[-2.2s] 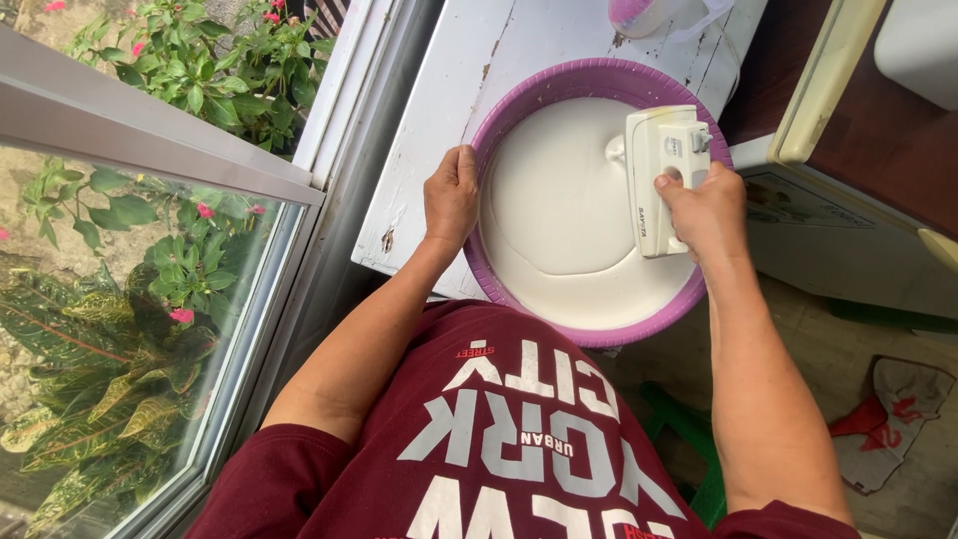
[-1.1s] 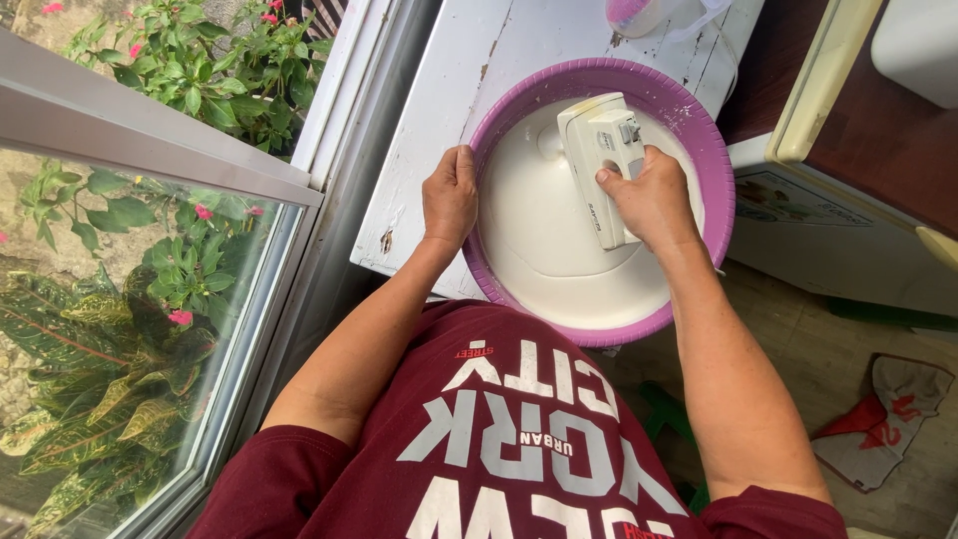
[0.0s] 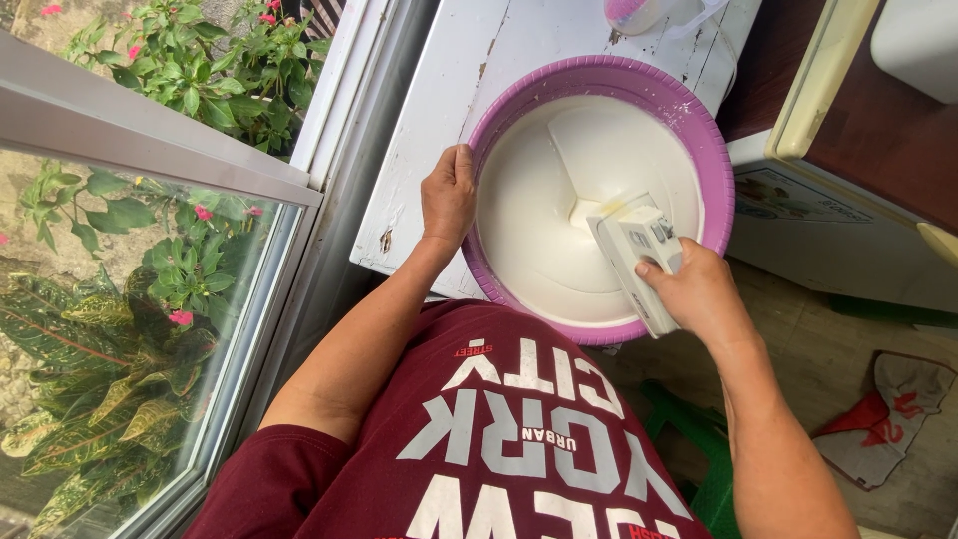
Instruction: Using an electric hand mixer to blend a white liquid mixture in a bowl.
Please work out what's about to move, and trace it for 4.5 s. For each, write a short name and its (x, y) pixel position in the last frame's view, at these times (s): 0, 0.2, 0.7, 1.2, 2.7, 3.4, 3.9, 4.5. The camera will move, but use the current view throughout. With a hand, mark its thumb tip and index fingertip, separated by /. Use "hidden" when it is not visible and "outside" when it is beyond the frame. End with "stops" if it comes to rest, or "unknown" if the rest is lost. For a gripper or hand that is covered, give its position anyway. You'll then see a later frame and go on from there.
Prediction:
white electric hand mixer: (642, 259) (638, 280) (579, 246) (586, 163) (665, 293) (574, 258) (562, 181) (636, 156)
left hand: (460, 151)/(476, 157) (460, 152)/(476, 157) (461, 153)/(476, 158) (461, 152)/(477, 156) (462, 149)/(472, 177) (461, 153)/(477, 158) stops
right hand: (637, 269)/(655, 260) (637, 293)/(651, 285) (581, 260)/(598, 253) (588, 171)/(614, 172) (666, 297)/(668, 288) (571, 271)/(589, 260) (566, 189)/(591, 184) (637, 155)/(657, 146)

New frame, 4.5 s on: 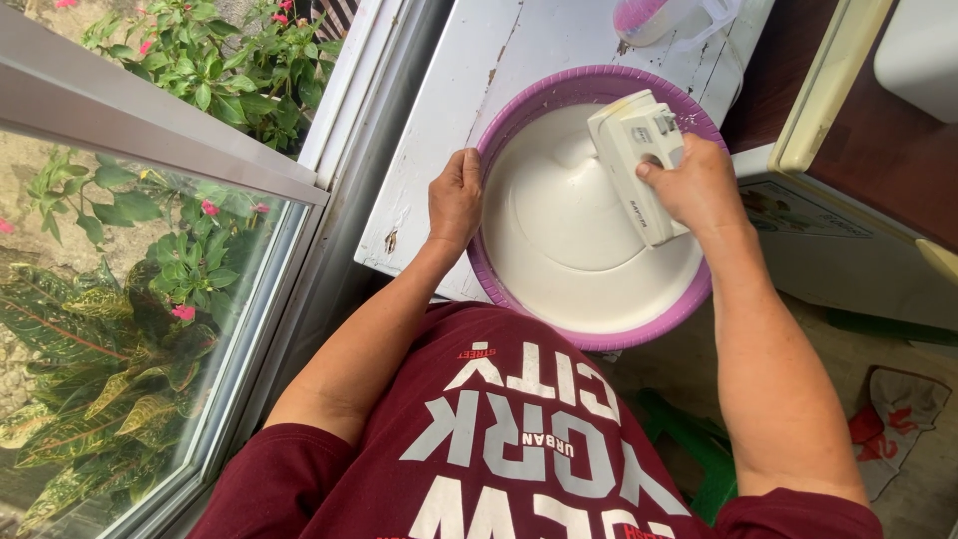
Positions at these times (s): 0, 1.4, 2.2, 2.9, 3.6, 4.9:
white electric hand mixer: (642, 165) (671, 306) (593, 287) (567, 196) (653, 172) (679, 303)
left hand: (468, 156)/(485, 162) (472, 152)/(481, 180) (468, 156)/(483, 165) (467, 156)/(484, 164) (468, 154)/(485, 163) (471, 152)/(479, 182)
right hand: (643, 164)/(663, 156) (675, 308)/(678, 302) (592, 301)/(608, 291) (569, 204)/(593, 207) (650, 175)/(670, 172) (684, 304)/(688, 295)

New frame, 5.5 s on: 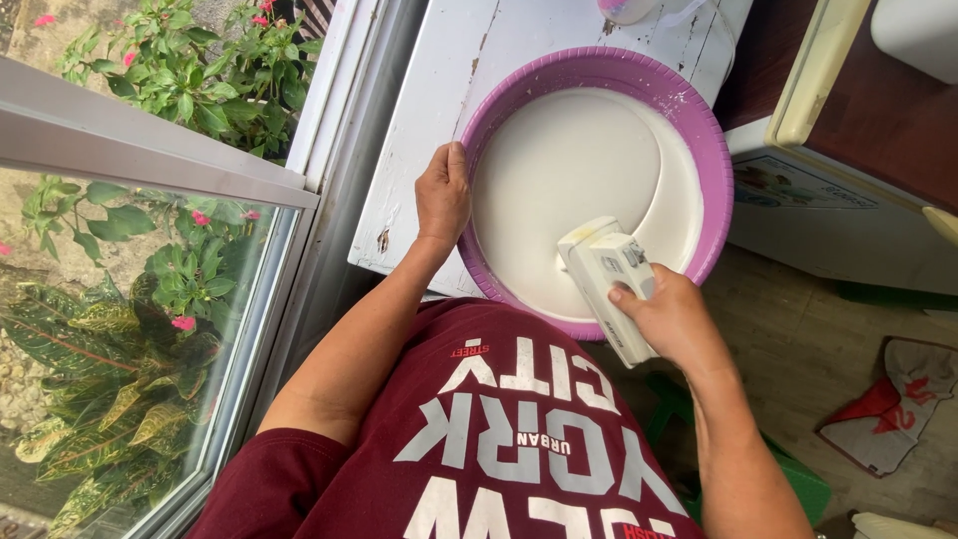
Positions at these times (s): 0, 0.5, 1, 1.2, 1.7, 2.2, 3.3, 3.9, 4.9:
white electric hand mixer: (614, 286) (559, 220) (589, 151) (611, 143) (656, 155) (691, 202) (634, 296) (558, 246) (626, 146)
right hand: (610, 295)/(626, 284) (555, 229)/(577, 223) (588, 158)/(613, 151) (613, 146)/(634, 137) (657, 159)/(678, 150) (693, 203)/(708, 199) (628, 303)/(643, 294) (561, 261)/(579, 253) (626, 147)/(646, 139)

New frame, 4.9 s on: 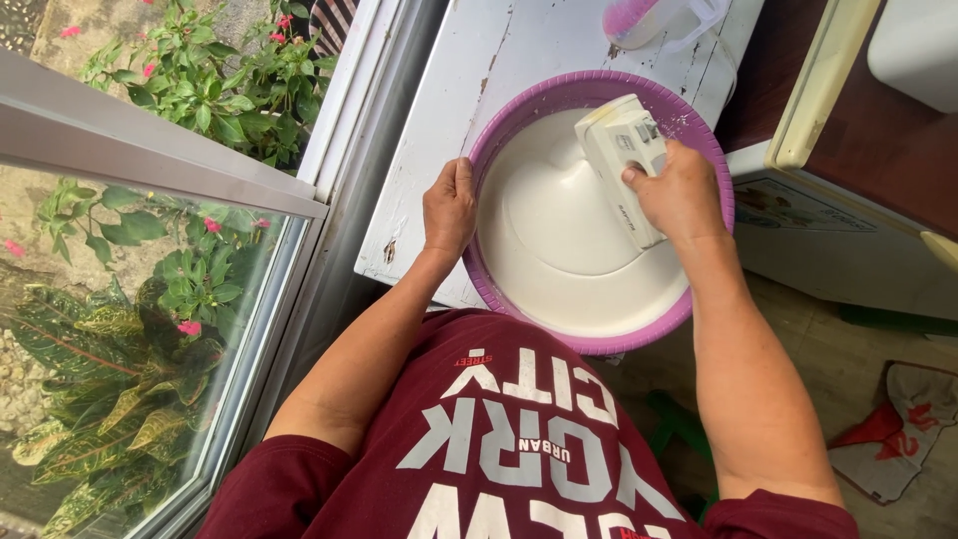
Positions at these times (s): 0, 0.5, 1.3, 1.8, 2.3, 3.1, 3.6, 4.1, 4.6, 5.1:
white electric hand mixer: (629, 168) (686, 212) (638, 270) (621, 198) (674, 236) (571, 251) (576, 176) (644, 168) (684, 212) (681, 278)
right hand: (629, 169)/(648, 161) (684, 216)/(702, 208) (635, 281)/(653, 272) (625, 206)/(642, 201) (678, 242)/(696, 237) (571, 263)/(584, 250) (581, 185)/(604, 181) (647, 170)/(665, 161) (683, 214)/(699, 210) (683, 277)/(695, 276)

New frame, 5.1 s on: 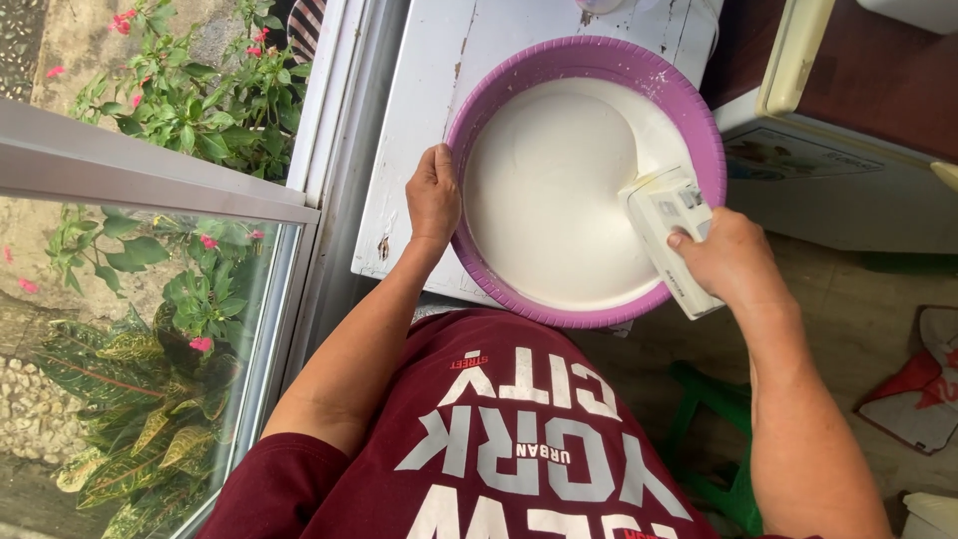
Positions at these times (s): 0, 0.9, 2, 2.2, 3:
white electric hand mixer: (674, 238) (602, 285) (532, 223) (537, 201) (581, 149)
left hand: (440, 148)/(453, 176) (438, 174)/(449, 198) stops
right hand: (674, 236)/(688, 234) (599, 290)/(617, 285) (538, 232)/(559, 221) (542, 209)/(562, 199) (584, 157)/(605, 149)

